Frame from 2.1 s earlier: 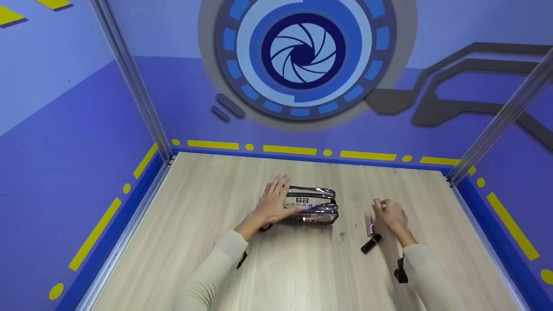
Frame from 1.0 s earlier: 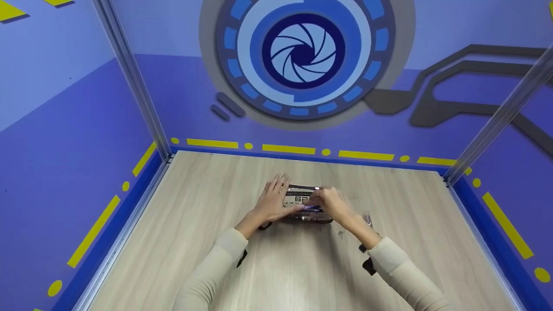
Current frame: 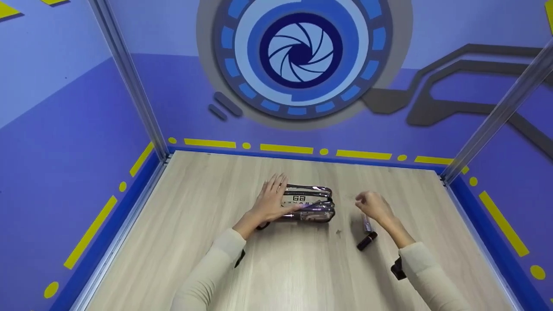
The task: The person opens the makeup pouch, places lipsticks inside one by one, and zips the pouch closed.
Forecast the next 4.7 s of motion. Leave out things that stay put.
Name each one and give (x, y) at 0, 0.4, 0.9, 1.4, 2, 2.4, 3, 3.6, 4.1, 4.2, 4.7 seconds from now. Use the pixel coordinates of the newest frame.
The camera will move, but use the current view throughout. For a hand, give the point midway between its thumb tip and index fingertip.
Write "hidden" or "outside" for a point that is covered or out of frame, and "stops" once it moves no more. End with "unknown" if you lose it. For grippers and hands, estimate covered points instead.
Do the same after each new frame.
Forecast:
silver lipstick tube: (366, 224) (366, 220) (367, 217) (364, 211) (336, 190) (315, 191) hidden hidden hidden hidden hidden
right hand: (359, 204) (367, 218) (365, 219) (365, 211) (335, 188) (314, 195) (308, 207) (343, 199) (370, 238) stops

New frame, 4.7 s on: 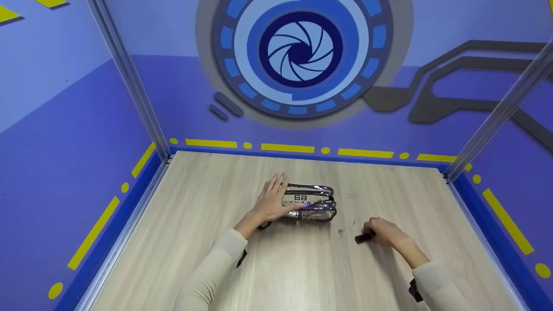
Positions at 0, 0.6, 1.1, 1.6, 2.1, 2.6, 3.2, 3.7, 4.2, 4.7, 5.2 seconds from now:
black lipstick tube: (365, 237) (362, 204) (334, 188) (311, 198) (302, 202) hidden hidden hidden hidden hidden hidden
right hand: (370, 238) (369, 208) (343, 192) (321, 200) (311, 204) (312, 203) (339, 195) (336, 214) (341, 207) (338, 201) (329, 198)

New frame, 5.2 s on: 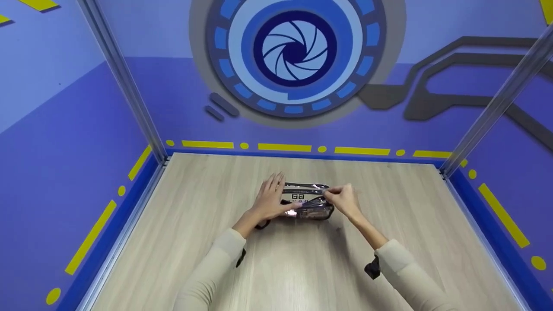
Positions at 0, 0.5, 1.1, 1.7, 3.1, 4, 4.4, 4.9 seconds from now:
left hand: (296, 192) (295, 192) (295, 192) (295, 191) (317, 198) (313, 195) (308, 194) (286, 192)
right hand: (327, 196) (314, 197) (313, 196) (324, 195) (322, 199) stops

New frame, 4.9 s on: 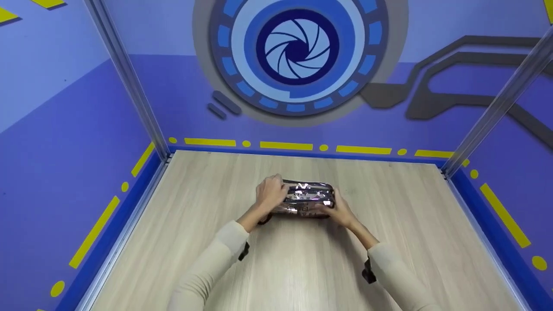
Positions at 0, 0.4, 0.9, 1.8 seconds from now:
left hand: (287, 189) (269, 190) (271, 191) (266, 200)
right hand: (324, 199) (324, 199) (311, 192) (315, 193)

